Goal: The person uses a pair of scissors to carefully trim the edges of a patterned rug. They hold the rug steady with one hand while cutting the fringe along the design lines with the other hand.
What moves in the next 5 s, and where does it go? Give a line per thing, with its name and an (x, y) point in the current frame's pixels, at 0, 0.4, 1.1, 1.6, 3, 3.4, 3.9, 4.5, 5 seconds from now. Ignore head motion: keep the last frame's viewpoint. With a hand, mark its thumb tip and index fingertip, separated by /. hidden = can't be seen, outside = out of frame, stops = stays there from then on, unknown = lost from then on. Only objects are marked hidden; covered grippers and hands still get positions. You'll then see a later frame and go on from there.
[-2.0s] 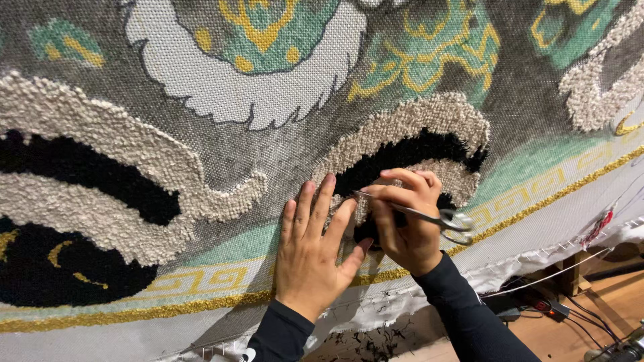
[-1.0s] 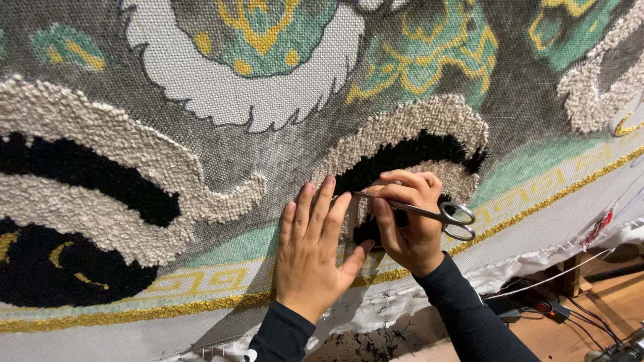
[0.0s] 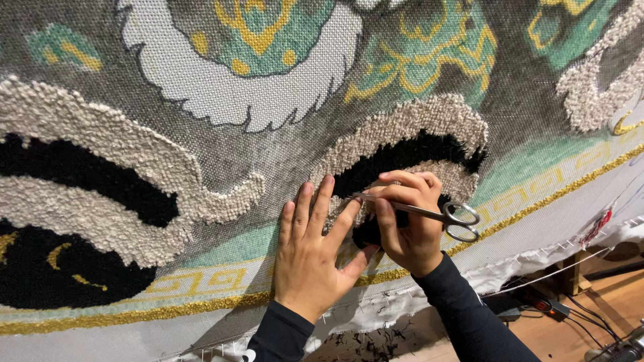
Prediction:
small metal scissors: (423, 212) (424, 214) (420, 214) (410, 216) (401, 225) (409, 221) (411, 219) (399, 218) (397, 224)
left hand: (369, 251)/(355, 202) (365, 252)/(350, 197) (366, 250)/(347, 195) (364, 252)/(345, 194) stops
right hand: (381, 198)/(380, 193) (380, 199)/(380, 193) (378, 200)/(378, 196) (371, 202)/(368, 196) (359, 201)/(359, 195) (367, 203)/(367, 195) (370, 200)/(369, 194) (359, 201)/(358, 195) (359, 203)/(357, 199)

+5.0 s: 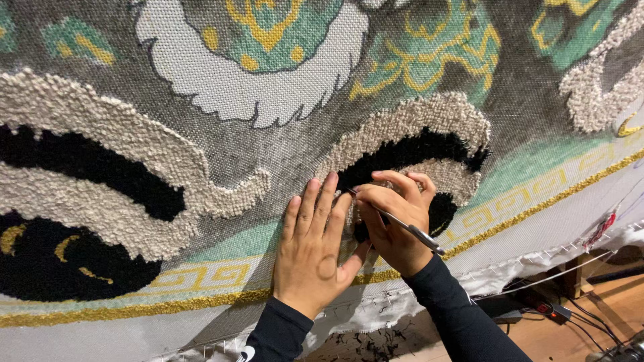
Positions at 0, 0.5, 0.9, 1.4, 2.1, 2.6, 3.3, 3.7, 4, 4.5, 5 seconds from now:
small metal scissors: (401, 223) (403, 220) (416, 220) (404, 219) (400, 221) (408, 218) (403, 220) (408, 221) (403, 222) (402, 217) (413, 218)
left hand: (361, 254)/(345, 192) (363, 250)/(345, 194) (359, 217)/(347, 170) (354, 202)/(345, 161) (352, 200)/(343, 161) (351, 197)/(343, 161) stops

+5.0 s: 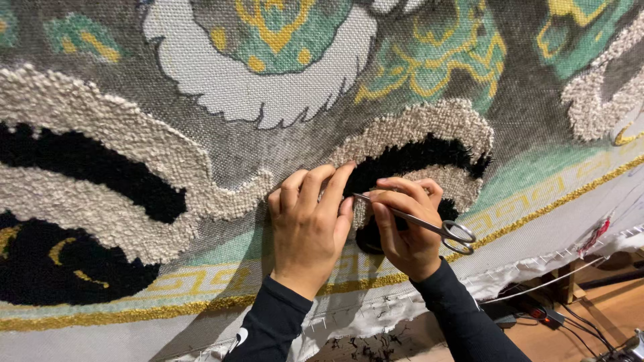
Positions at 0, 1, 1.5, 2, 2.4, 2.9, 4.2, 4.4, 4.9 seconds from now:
small metal scissors: (419, 222) (405, 221) (411, 218) (416, 222) (404, 224) (412, 223) (404, 225) (418, 224) (413, 224)
right hand: (376, 202)/(375, 200) (364, 203)/(364, 199) (369, 203)/(369, 199) (374, 204)/(374, 200) (364, 204)/(364, 199) (369, 207)/(370, 203) (364, 208)/(365, 204) (374, 206)/(373, 202) (369, 203)/(368, 201)

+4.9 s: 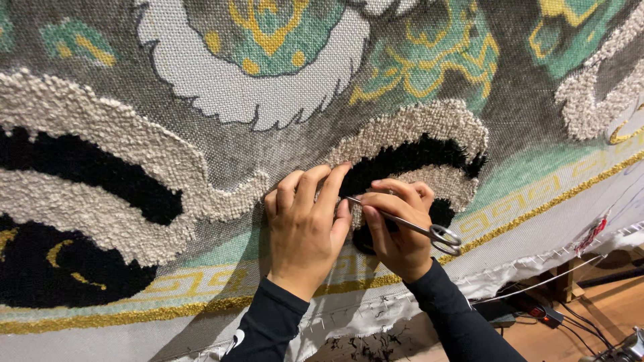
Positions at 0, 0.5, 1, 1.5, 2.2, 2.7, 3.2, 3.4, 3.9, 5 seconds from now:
small metal scissors: (409, 224) (401, 227) (448, 205) (430, 224) (417, 221) (412, 227) (411, 225) (408, 226) (419, 227) (418, 223)
left hand: (345, 204)/(344, 165) (344, 204)/(345, 166) (361, 211)/(355, 169) (365, 207)/(355, 164) (356, 207)/(357, 163) (353, 205)/(358, 163) stops
right hand: (366, 204)/(364, 201) (357, 207)/(359, 203) (411, 197)/(403, 190) (395, 211)/(391, 199) (382, 209)/(381, 200) (378, 211)/(376, 200) (377, 208)/(377, 201) (375, 207)/(370, 197) (381, 208)/(380, 202) (383, 206)/(379, 200)

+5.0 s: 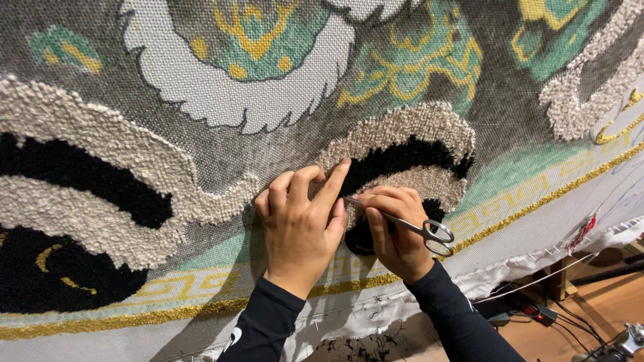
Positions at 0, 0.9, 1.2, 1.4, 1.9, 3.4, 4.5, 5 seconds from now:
small metal scissors: (404, 223) (397, 224) (408, 222) (405, 222) (409, 221) (406, 224) (405, 216) (390, 218)
right hand: (371, 206)/(366, 201) (365, 207)/(361, 200) (373, 206)/(369, 200) (369, 207)/(366, 201) (374, 205)/(369, 200) (371, 207)/(366, 199) (367, 202)/(365, 197) (357, 200)/(356, 195)

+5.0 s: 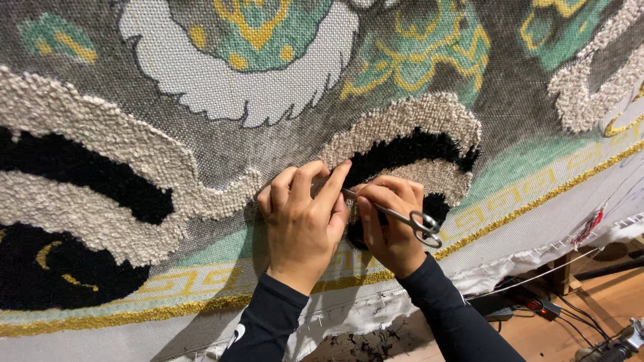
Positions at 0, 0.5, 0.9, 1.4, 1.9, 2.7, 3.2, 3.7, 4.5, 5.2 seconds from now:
small metal scissors: (395, 215) (416, 212) (410, 209) (416, 210) (400, 213) (420, 216) (398, 215) (413, 216) (404, 219) (412, 219)
right hand: (361, 197)/(360, 192) (378, 198)/(373, 194) (370, 195)/(368, 189) (378, 198)/(374, 194) (364, 197)/(363, 191) (379, 196)/(376, 193) (364, 198)/(361, 193) (374, 196)/(370, 192) (368, 199)/(365, 192) (374, 199)/(370, 194)

